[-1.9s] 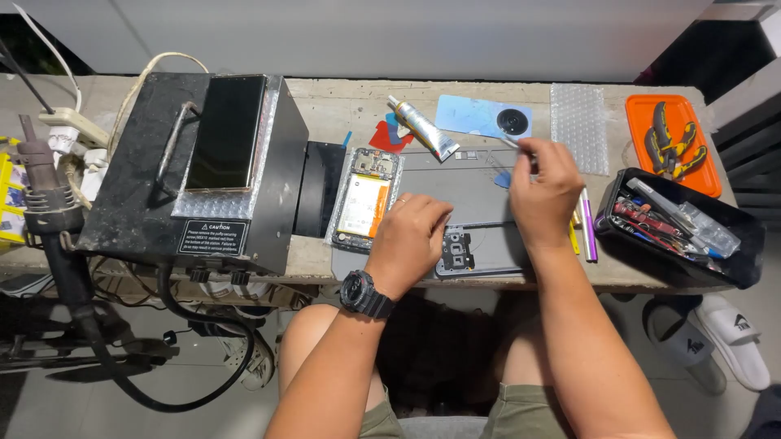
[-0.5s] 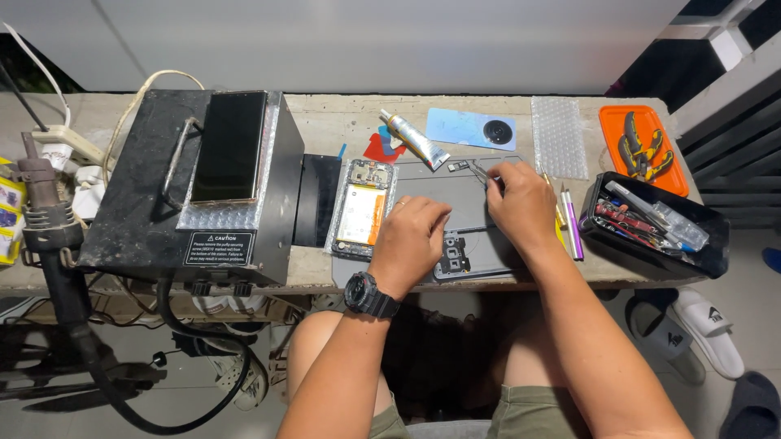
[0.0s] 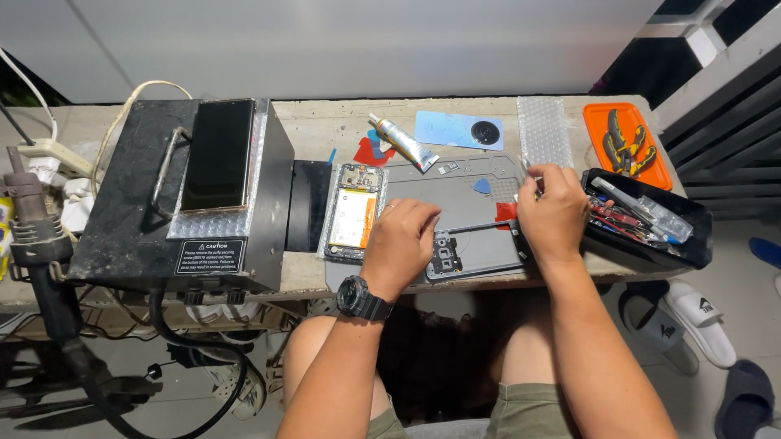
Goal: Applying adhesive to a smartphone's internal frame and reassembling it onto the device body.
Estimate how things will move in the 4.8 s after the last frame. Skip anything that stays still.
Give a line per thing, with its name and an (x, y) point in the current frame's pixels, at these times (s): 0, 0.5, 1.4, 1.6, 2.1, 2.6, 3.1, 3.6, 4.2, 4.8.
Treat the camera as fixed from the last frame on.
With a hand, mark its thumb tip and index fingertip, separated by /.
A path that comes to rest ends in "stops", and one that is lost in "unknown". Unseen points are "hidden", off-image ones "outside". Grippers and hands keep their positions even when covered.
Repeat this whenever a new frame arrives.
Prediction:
silver adhesive tube: (404, 143) (404, 143) (404, 143) (404, 143) (404, 143) (404, 143) (404, 143) (404, 143) (396, 142) (497, 187)
metal tweezers: (528, 169) (499, 160) (509, 136) (503, 137) (508, 156) (523, 155) (495, 163) (488, 199) (492, 200) (498, 200)
small white tube cap: (373, 118) (373, 118) (373, 118) (373, 118) (373, 118) (373, 118) (373, 118) (373, 118) (371, 121) (441, 193)
left hand: (433, 216)/(438, 211) (434, 215)/(440, 212) (444, 217)/(450, 215) (451, 215)/(457, 214) (457, 215)/(461, 213) (454, 214)/(458, 212) (453, 213)/(456, 211) (450, 212)/(453, 209) (404, 187)/(408, 177) (446, 194)/(447, 183)
right hand: (532, 183)/(534, 175) (511, 164)/(509, 159) (510, 147)/(508, 142) (508, 144)/(505, 138) (512, 167)/(508, 158) (528, 164)/(526, 155) (505, 174)/(500, 165) (498, 210)/(493, 202) (406, 163)/(409, 137) (509, 199)/(519, 162)

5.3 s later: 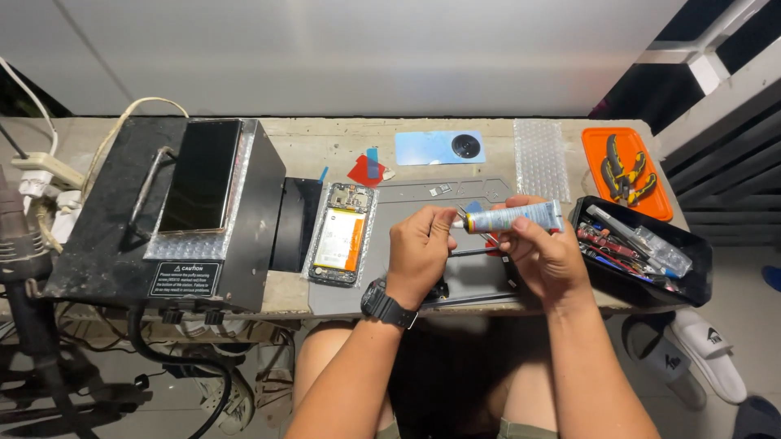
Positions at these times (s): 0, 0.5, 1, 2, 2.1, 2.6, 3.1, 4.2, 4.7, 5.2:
silver adhesive tube: (511, 218) (517, 206) (538, 176) (535, 175) (535, 175) (532, 176) (530, 176) (532, 173) (514, 177) (505, 177)
small white tube cap: (456, 222) (449, 218) (437, 227) stops
left hand: (451, 206)/(457, 224) (442, 213)/(440, 238) (427, 218)/(421, 252) stops
right hand: (515, 218)/(509, 200) (525, 204)/(521, 190) (544, 166)/(551, 164) (554, 161)/(550, 159) (552, 162)/(549, 159) (549, 162)/(546, 160) (544, 161)/(543, 160) (547, 159)/(545, 158) (527, 161)/(525, 160) (516, 162)/(514, 160)

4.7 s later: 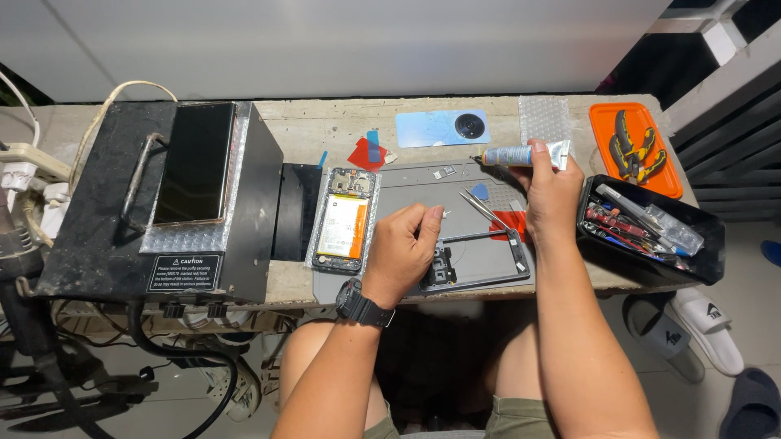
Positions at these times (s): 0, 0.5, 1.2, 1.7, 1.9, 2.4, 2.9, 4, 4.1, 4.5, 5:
silver adhesive tube: (522, 156) (512, 155) (513, 152) (520, 149) (522, 150) (533, 144) (547, 143) (545, 146) (540, 146) (503, 152) (447, 179)
left hand: (435, 207)/(428, 239) (435, 205)/(428, 239) (435, 206)/(428, 239) (435, 206)/(427, 239) (436, 206)/(427, 238) (437, 207)/(428, 239) (439, 210)/(426, 241) (439, 220)/(421, 230) (441, 216)/(425, 209) (450, 186)/(454, 188) (445, 163)/(445, 177)
right hand: (534, 139)/(532, 138) (523, 140)/(520, 139) (526, 138)/(522, 134) (531, 139)/(533, 132) (532, 139)/(536, 133) (548, 134)/(550, 126) (556, 135)/(559, 132) (569, 143)/(570, 136) (561, 146)/(565, 138) (522, 163)/(529, 154) (480, 191)/(479, 172)

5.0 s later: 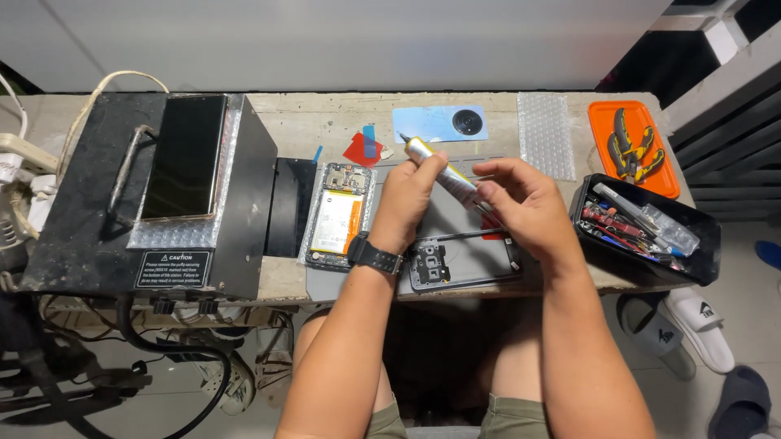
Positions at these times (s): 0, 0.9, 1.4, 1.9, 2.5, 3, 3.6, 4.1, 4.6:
silver adhesive tube: (444, 176) (434, 175) (430, 171) (416, 167) (507, 134) (438, 132) (419, 159) (449, 164) (533, 142)
metal tweezers: (486, 211) (480, 164) (509, 150) (484, 170) (578, 155) (488, 192) (472, 199) (459, 205) (459, 205)
left hand: (442, 159)/(443, 173) (455, 187)/(442, 183) (448, 180)/(439, 185) (432, 179)/(427, 195) (518, 142)/(496, 157) (455, 145)/(442, 163) (444, 156)/(423, 159) (462, 160)/(458, 168) (452, 177)/(448, 171)
right hand: (478, 187)/(477, 168) (480, 173)/(476, 159) (510, 161)/(513, 150) (486, 176)/(485, 166) (572, 161)/(573, 148) (482, 199)/(474, 187) (445, 224)/(431, 168) (466, 191)/(467, 170) (550, 144)/(548, 131)

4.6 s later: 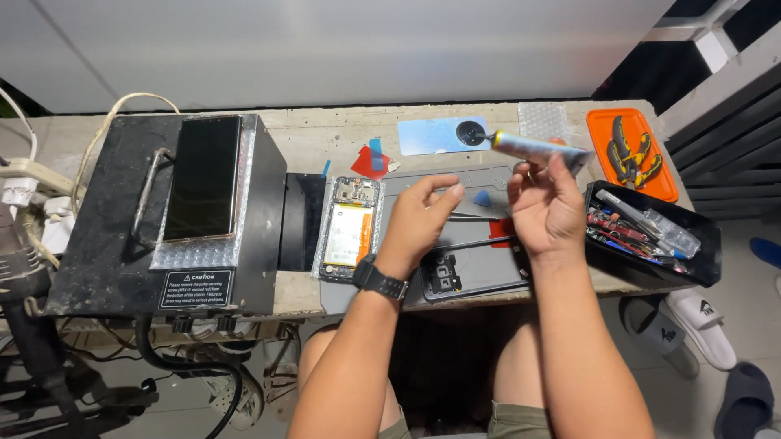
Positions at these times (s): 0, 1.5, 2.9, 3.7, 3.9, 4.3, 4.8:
silver adhesive tube: (538, 151) (517, 153) (506, 153) stops
left hand: (461, 188)/(456, 181) (437, 218)/(439, 212) stops
right hand: (555, 154)/(552, 141) (526, 143)/(528, 147) (514, 147)/(516, 142) stops

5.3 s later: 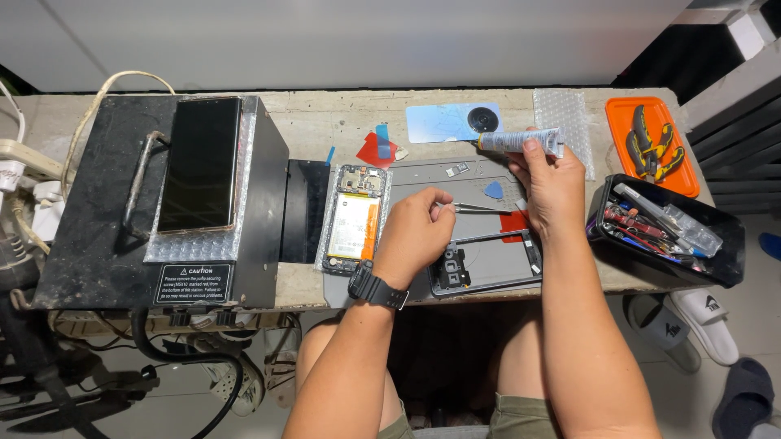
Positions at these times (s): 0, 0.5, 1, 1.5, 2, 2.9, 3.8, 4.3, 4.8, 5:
silver adhesive tube: (520, 143) (579, 122) (549, 157) (528, 188) (520, 184) (479, 206) stops
small white tube cap: (438, 207) (433, 203) (414, 194) (407, 175) (410, 176) (408, 175) (410, 177) (410, 177) (411, 179) (420, 185)
left hand: (449, 209)/(450, 204) (442, 207)/(444, 199) (422, 204)/(432, 171) (420, 176)/(413, 169) (411, 174)/(408, 160) (403, 172)/(408, 161) (405, 174)/(407, 162) (407, 175)/(408, 164) (417, 179)/(409, 165) (427, 184)/(419, 169)
right hand: (529, 137)/(532, 131) (601, 125)/(585, 131) (563, 179)/(550, 157) (544, 209)/(533, 182) (545, 193)/(529, 169) (492, 212)/(486, 193) (491, 212)/(487, 192) (491, 212)/(487, 192) (493, 213)/(495, 192) (483, 216)/(491, 194)

